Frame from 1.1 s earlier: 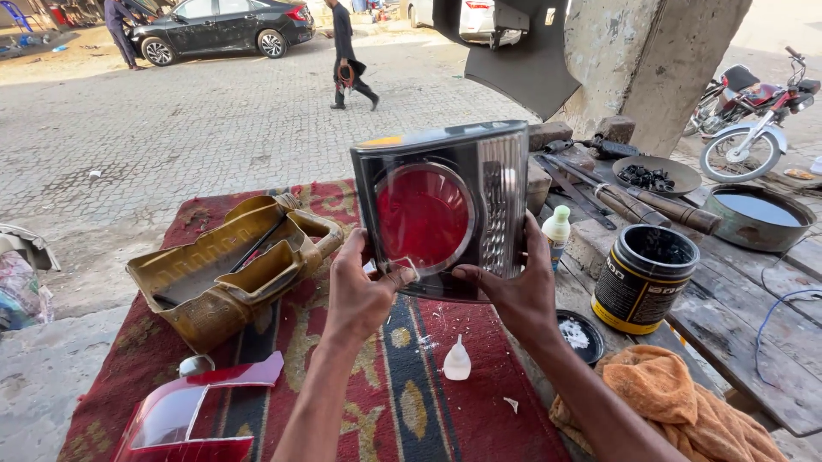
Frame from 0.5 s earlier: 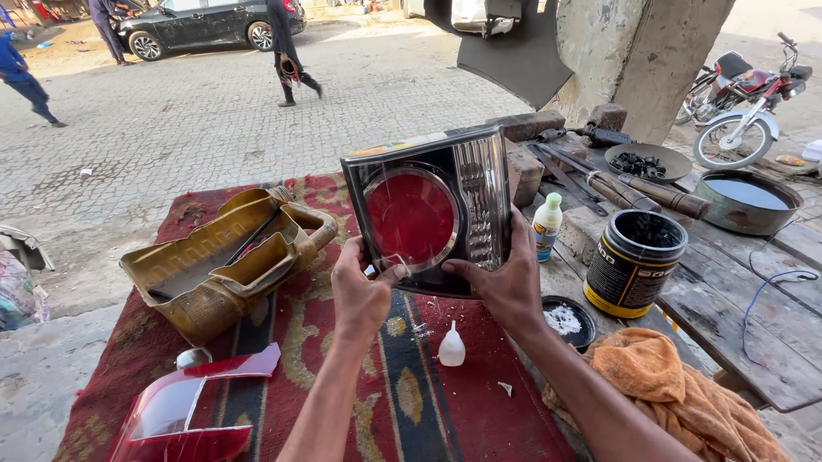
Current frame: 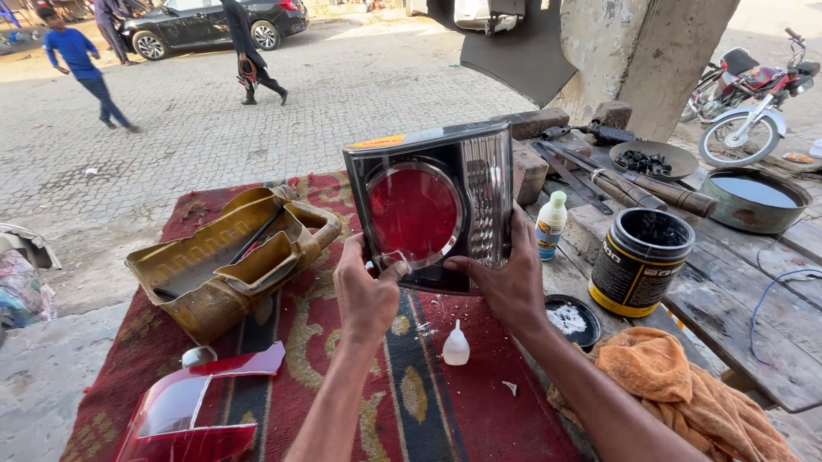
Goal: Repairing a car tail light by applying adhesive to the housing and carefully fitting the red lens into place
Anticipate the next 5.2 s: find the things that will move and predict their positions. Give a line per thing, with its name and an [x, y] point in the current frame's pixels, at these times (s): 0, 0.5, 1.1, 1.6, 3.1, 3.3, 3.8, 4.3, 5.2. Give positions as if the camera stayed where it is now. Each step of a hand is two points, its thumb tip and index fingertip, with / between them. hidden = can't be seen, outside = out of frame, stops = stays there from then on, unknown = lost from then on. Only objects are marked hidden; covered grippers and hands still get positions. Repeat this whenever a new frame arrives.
car tail light with round red lens: [433, 208] [435, 206] [441, 199] [451, 199] [437, 198] [437, 199] [434, 199] stops
small white glue bottle with nozzle: [456, 346] [456, 346] [456, 346] [456, 346] [456, 346] [456, 346] [456, 346] [454, 308] [439, 252]
right hand: [444, 256]/[515, 201] [446, 252]/[514, 202] [445, 253]/[513, 199] [460, 257]/[519, 202] [499, 250]/[510, 219] [543, 284]/[538, 284] [519, 310]/[518, 305] [449, 330]/[455, 307] [438, 265]/[443, 243]

